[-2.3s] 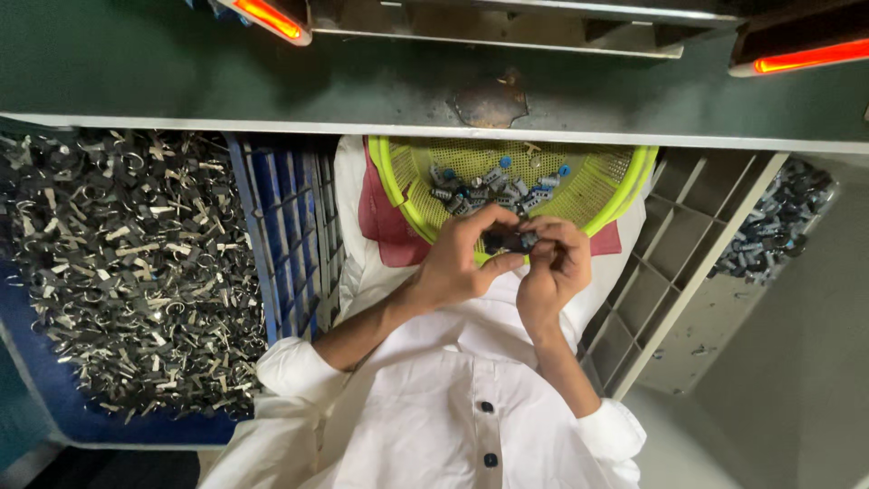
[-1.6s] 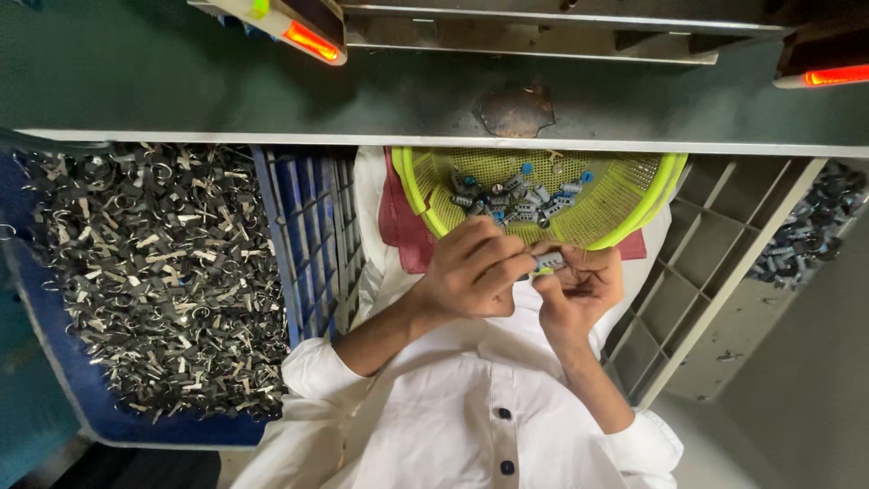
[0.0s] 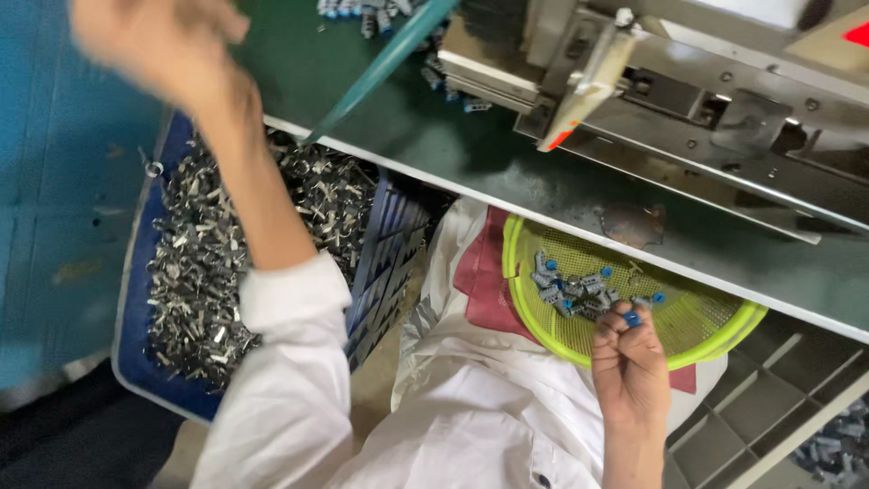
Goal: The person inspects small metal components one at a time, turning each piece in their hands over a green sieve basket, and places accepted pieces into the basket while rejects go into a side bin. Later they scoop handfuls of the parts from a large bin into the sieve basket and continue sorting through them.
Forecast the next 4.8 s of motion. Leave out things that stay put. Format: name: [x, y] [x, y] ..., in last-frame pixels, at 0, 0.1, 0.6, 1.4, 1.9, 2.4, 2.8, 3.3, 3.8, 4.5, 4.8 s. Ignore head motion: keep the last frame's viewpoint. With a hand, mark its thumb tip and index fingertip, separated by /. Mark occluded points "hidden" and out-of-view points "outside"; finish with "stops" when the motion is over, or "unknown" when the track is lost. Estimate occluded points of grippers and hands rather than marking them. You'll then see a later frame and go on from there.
small grey cylindrical component: [630, 319] [645, 324] [632, 309] [627, 312] [620, 311] [616, 309] [621, 310] [610, 308] [585, 275] [595, 287] [610, 293]
grey component with blue cap: hidden hidden hidden hidden hidden hidden outside [555, 243] [563, 252] [579, 274] [551, 272]
right hand: [626, 326]/[638, 310] [639, 328]/[652, 317] [639, 311]/[649, 307] [624, 314]/[628, 306] [615, 312]/[618, 304] [608, 309]/[613, 303] [616, 311]/[621, 304] [614, 305]/[615, 296] [599, 267]/[597, 269] [606, 287]/[618, 282] [620, 290]/[631, 292]

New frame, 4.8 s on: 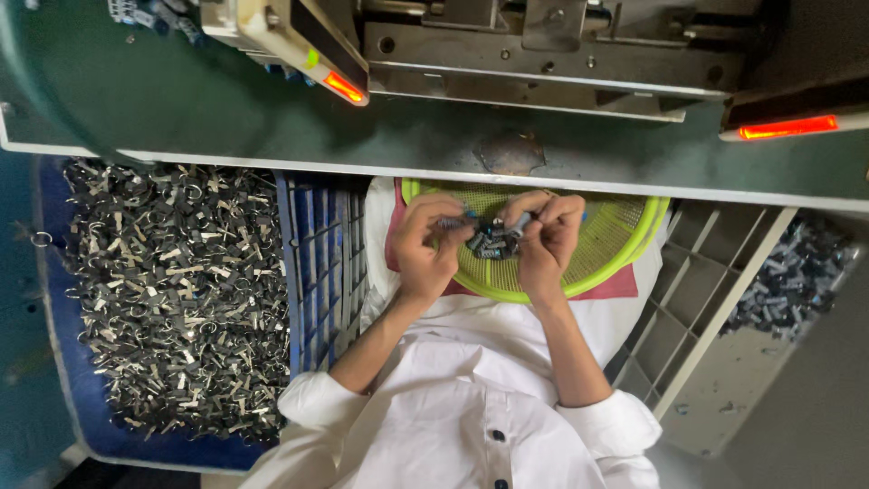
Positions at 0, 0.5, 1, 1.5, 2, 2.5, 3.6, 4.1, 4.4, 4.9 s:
small grey cylindrical component: [520, 223] [584, 279] [604, 283] [587, 287] [563, 283] [565, 273] [736, 321] outside hidden hidden
grey component with blue cap: hidden hidden hidden [487, 244] [474, 241] [453, 205] hidden hidden hidden [557, 232]
left hand: [470, 222]/[461, 214] [478, 242]/[483, 230] [442, 225]/[448, 215] [477, 250]/[487, 237] [468, 225]/[481, 234] [466, 182]/[454, 189] [495, 171]/[498, 171] [518, 147]/[520, 144] [523, 142]/[526, 141] [534, 231]/[542, 222]
right hand: [527, 218]/[539, 216] [593, 273]/[587, 264] [643, 280]/[614, 273] [608, 277]/[597, 274] [587, 270]/[574, 271] [588, 266]/[570, 266] [801, 302]/[774, 297] outside unknown

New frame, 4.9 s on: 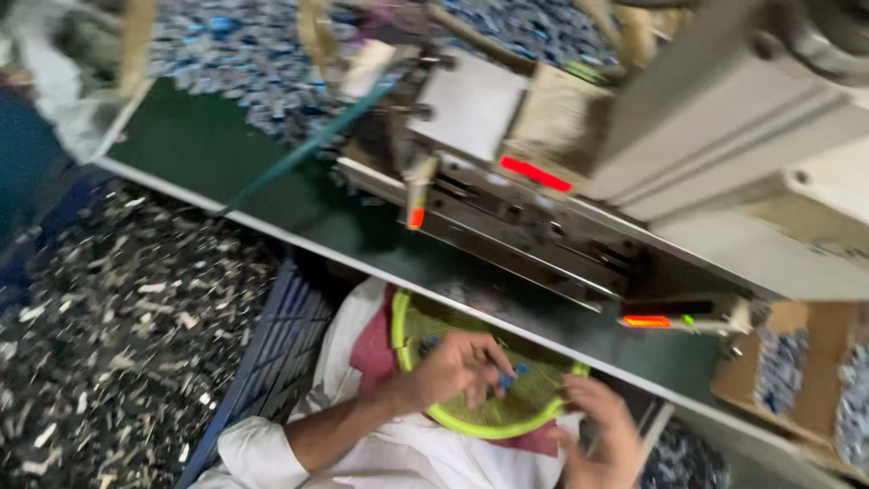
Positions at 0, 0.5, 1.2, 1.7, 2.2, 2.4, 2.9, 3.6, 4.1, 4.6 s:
grey component with blue cap: [509, 378] [505, 384] [468, 400] [462, 418] [474, 421] [466, 425] [460, 422] [488, 404] hidden hidden
small metal hand tool: hidden hidden [457, 363] [453, 409] [455, 414] [449, 416] [449, 419] [295, 196] hidden hidden
left hand: [492, 372]/[500, 366] [376, 172]/[311, 108] [397, 367]/[414, 359] [452, 412]/[424, 410] [453, 424]/[440, 414] [447, 419]/[425, 411] [452, 419]/[412, 423] [307, 198]/[294, 197] [246, 116]/[221, 89] [314, 173]/[258, 142]
right hand: [567, 425]/[588, 399] [495, 380]/[500, 363] [469, 394]/[477, 379] [447, 420]/[471, 400] [464, 411]/[468, 410] [457, 415]/[470, 410] [452, 419]/[471, 408] [496, 380]/[494, 374] [480, 379]/[479, 371] [460, 400]/[453, 378]

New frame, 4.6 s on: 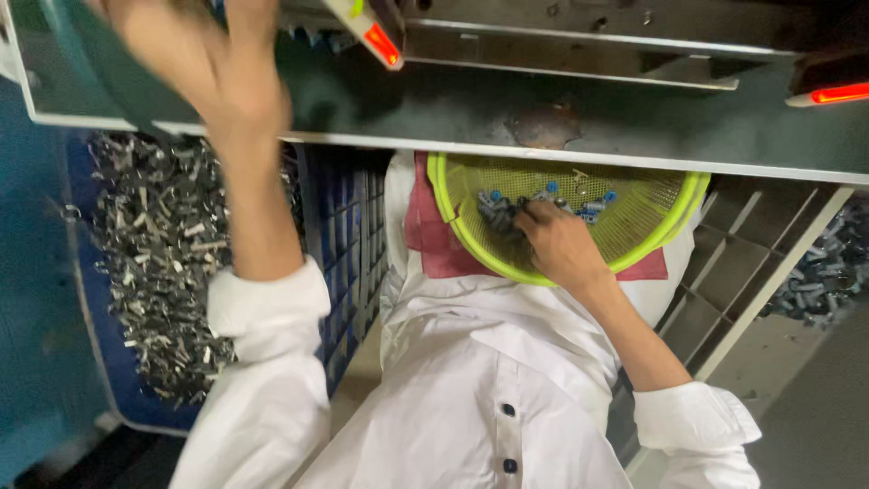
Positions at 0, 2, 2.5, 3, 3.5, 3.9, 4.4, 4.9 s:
left hand: [207, 14]/outside [567, 236]/[597, 209] [502, 223]/[521, 208] [496, 215]/[517, 195] [494, 224]/[509, 218] [495, 244]/[499, 236] [499, 256]/[495, 247] [516, 242]/[500, 240]

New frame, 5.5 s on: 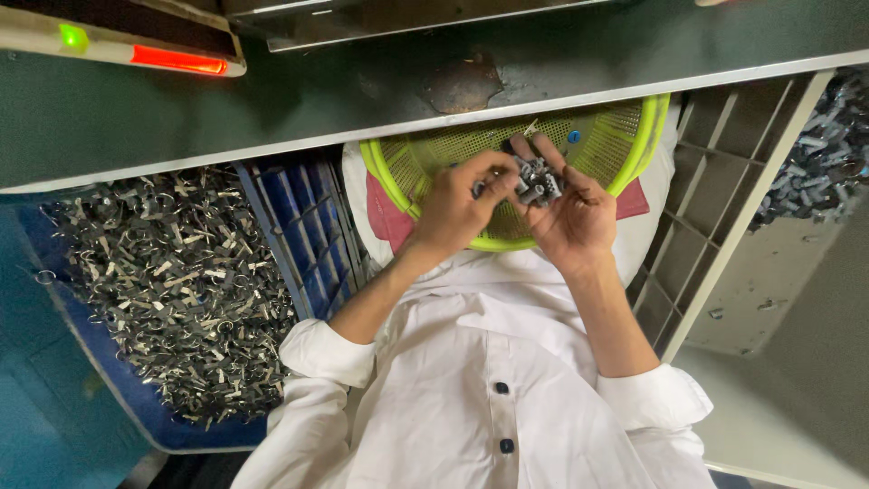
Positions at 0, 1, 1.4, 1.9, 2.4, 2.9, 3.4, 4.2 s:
left hand: [514, 176]/[515, 170] [529, 199]/[543, 159] [526, 196]/[532, 180] [530, 212]/[545, 185] [533, 207]/[538, 192] [546, 208]/[553, 194] [551, 226]/[558, 216] [542, 225]/[572, 198]
right hand: [572, 165]/[538, 136] [577, 169]/[564, 131] [574, 168]/[560, 138] [572, 165]/[555, 151] [566, 171]/[548, 161] [577, 170]/[560, 168] stops

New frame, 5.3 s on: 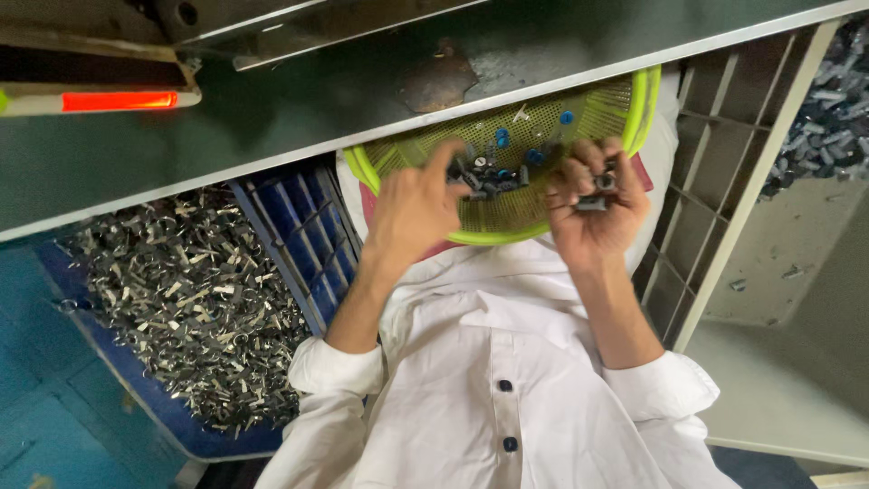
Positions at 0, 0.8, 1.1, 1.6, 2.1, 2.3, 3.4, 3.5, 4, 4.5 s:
handful of grey components: [482, 179] [439, 180] [476, 176] [517, 185] [478, 175] [472, 177] [543, 226] [559, 238] outside hidden
left hand: [466, 191]/[464, 162] [454, 162]/[458, 167] [469, 176]/[455, 181] [453, 201]/[453, 188] [460, 172]/[447, 181] [439, 168]/[439, 166] [584, 220]/[587, 210] [600, 229]/[605, 220] [483, 283]/[487, 282] [421, 216]/[421, 209]
right hand: [627, 156]/[612, 159] [533, 175]/[539, 183] [513, 198]/[532, 187] [525, 195]/[522, 192] [485, 189]/[498, 184] [496, 189]/[505, 188] [558, 191]/[540, 182] [573, 186]/[556, 177] unknown

